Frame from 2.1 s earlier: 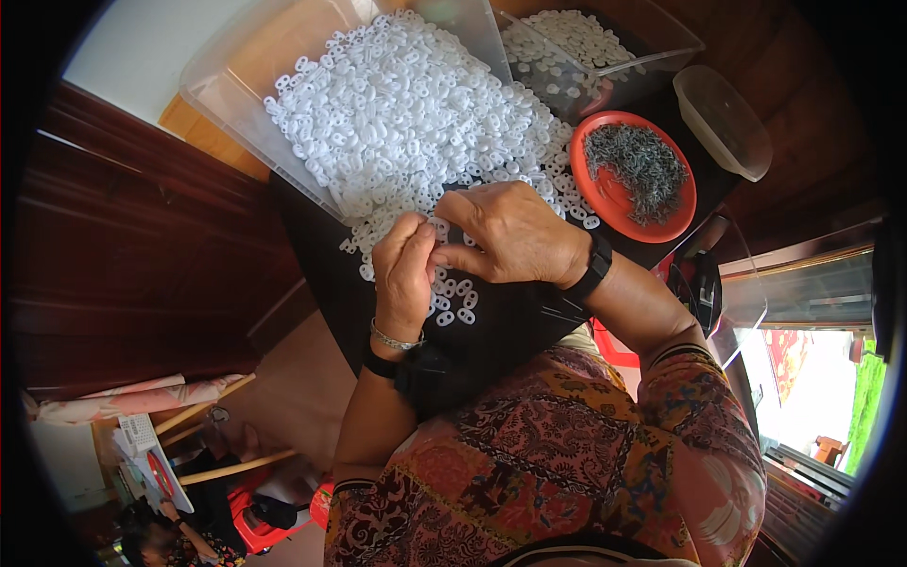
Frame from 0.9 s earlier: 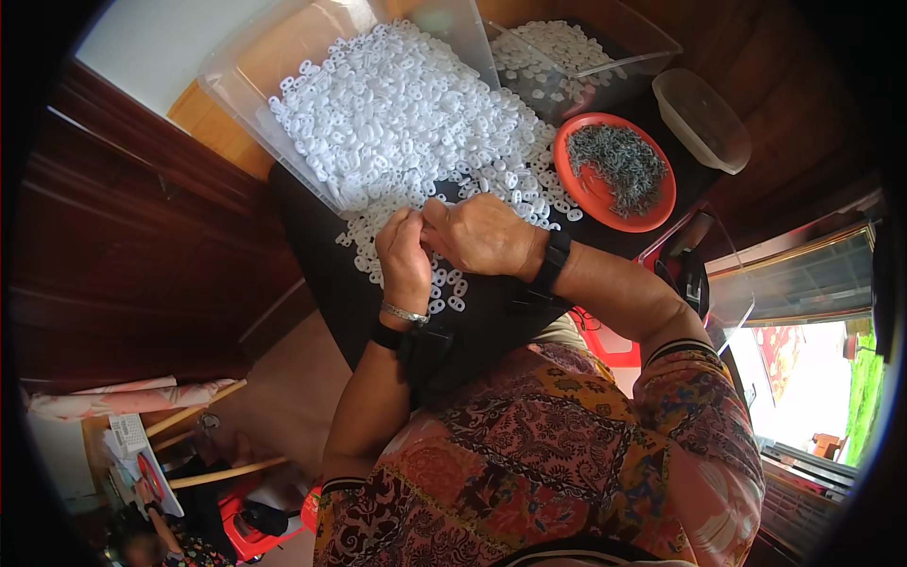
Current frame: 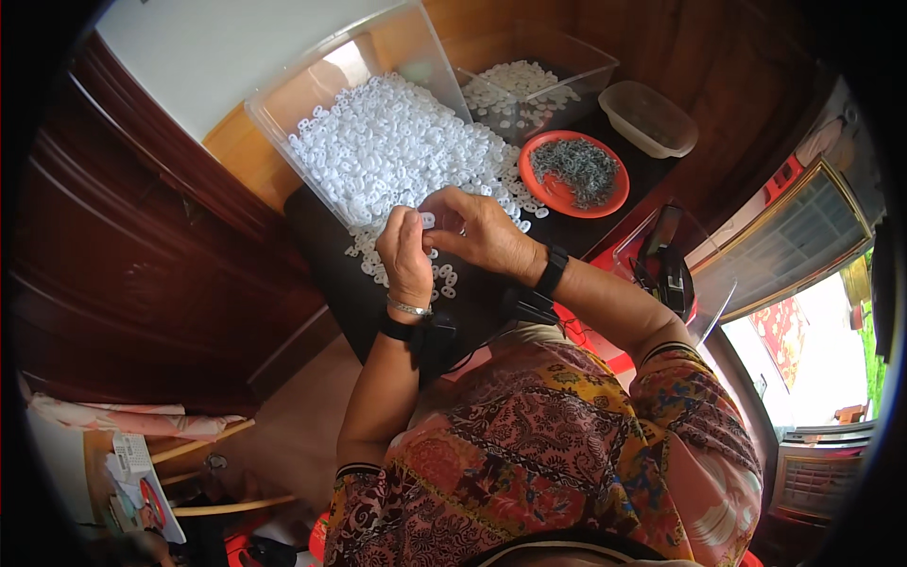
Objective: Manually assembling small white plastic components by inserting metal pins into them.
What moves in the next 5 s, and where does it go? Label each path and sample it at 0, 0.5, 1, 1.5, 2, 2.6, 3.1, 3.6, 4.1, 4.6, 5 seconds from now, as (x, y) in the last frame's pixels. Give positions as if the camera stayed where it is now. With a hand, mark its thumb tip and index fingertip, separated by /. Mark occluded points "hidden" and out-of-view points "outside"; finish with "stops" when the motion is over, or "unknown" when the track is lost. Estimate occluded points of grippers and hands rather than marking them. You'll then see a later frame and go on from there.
white plastic hinged assembly: (427, 220) (460, 222) hidden hidden hidden hidden hidden hidden hidden hidden hidden
left hand: (409, 211)/(423, 229) (445, 211)/(448, 239) (402, 214)/(415, 234) (359, 218)/(372, 227) (376, 211)/(388, 224) (432, 217)/(438, 228) (429, 219)/(436, 235) (426, 217)/(435, 234) (433, 221)/(444, 231) (425, 221)/(432, 234) (430, 221)/(436, 236)
right hand: (429, 244)/(427, 211) (466, 238)/(467, 218) (523, 56)/(520, 25) (482, 207)/(476, 200) (446, 207)/(448, 201) (443, 215)/(445, 219) (443, 214)/(438, 216) (439, 220)/(438, 215) (447, 229)/(440, 217) (562, 176)/(562, 173) (555, 181)/(558, 179)

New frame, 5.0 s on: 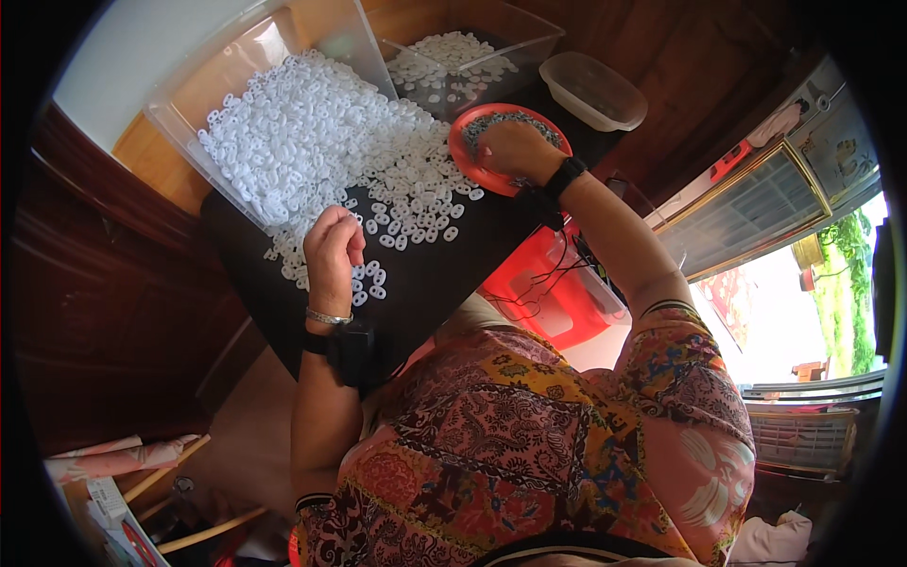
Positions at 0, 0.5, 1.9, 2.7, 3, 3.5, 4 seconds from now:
white oval plastic piece: (354, 215) (354, 219) (356, 217) (366, 302) (371, 317) (375, 321) hidden
left hand: (349, 217)/(357, 234) (351, 219)/(357, 234) (357, 218)/(363, 230) (360, 305)/(373, 314) (366, 321)/(378, 329) (373, 324)/(380, 336) (375, 324)/(384, 333)
right hand: (488, 159)/(492, 157) (494, 150)/(492, 151) (464, 138)/(460, 140) (371, 281)/(373, 287) (367, 300)/(372, 306) (371, 310)/(382, 309) (379, 316)/(386, 312)

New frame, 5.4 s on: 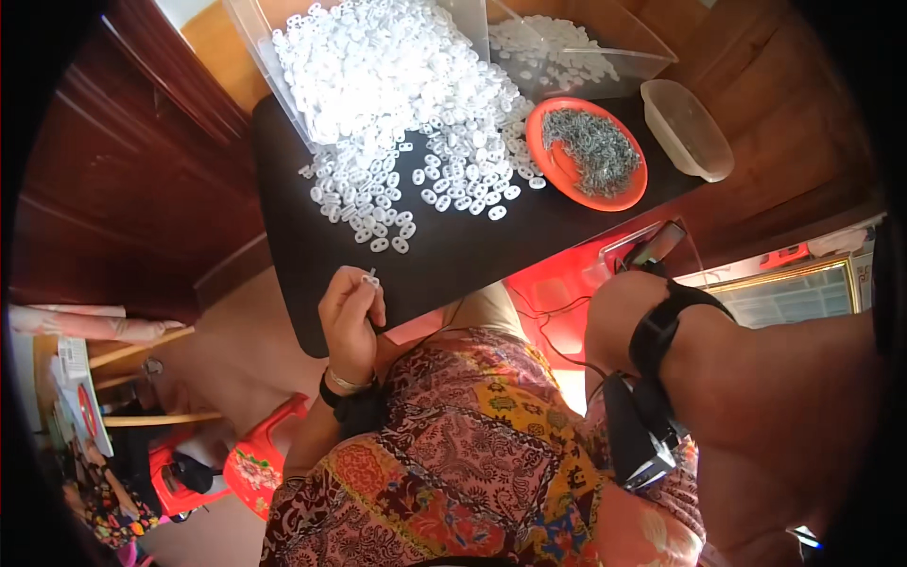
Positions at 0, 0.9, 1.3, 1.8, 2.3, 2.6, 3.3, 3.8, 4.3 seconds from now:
white oval plastic piece: (371, 281) (393, 272) (347, 269) (349, 273) (351, 273) (352, 275) (354, 232) (362, 220) (374, 224)
small metal pin: (373, 271) (396, 263) (346, 259) (349, 264) (350, 264) (353, 265) (355, 221) (364, 209) hidden
white oval plastic piece: hidden hidden hidden hidden hidden hidden (404, 164) (387, 214) (385, 225)
left hand: (366, 281)/(374, 292) (384, 273)/(395, 284) (338, 270)/(353, 279) (344, 274)/(355, 284) (342, 274)/(354, 281) (344, 278)/(356, 283) (347, 237)/(360, 243) (355, 223)/(371, 230) (364, 226)/(375, 235)

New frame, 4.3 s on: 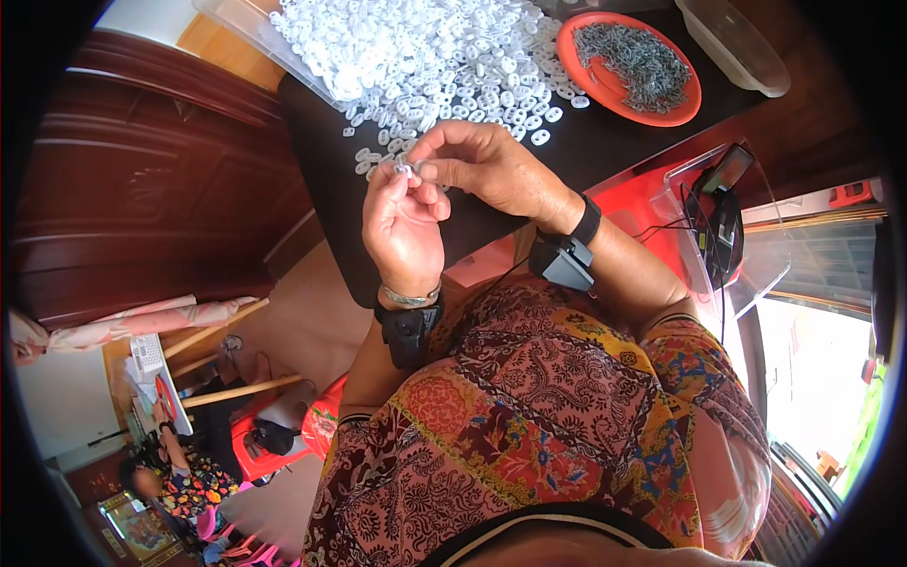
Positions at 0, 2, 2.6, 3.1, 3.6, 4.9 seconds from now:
white oval plastic piece: (402, 170) (413, 177) (411, 186) (410, 195) (409, 203) (425, 203)
white oval plastic piece: (414, 169) (418, 168) (418, 188) (419, 191) (417, 199) (434, 207)
left hand: (392, 173)/(406, 180) (412, 184)/(422, 198) (400, 185)/(418, 206) (395, 195)/(419, 203) (397, 199)/(413, 217) (414, 202)/(427, 220)
right hand: (423, 172)/(412, 163) (429, 177)/(418, 163) (426, 188)/(412, 179) (422, 219)/(404, 181) (423, 224)/(395, 196) (444, 222)/(412, 198)

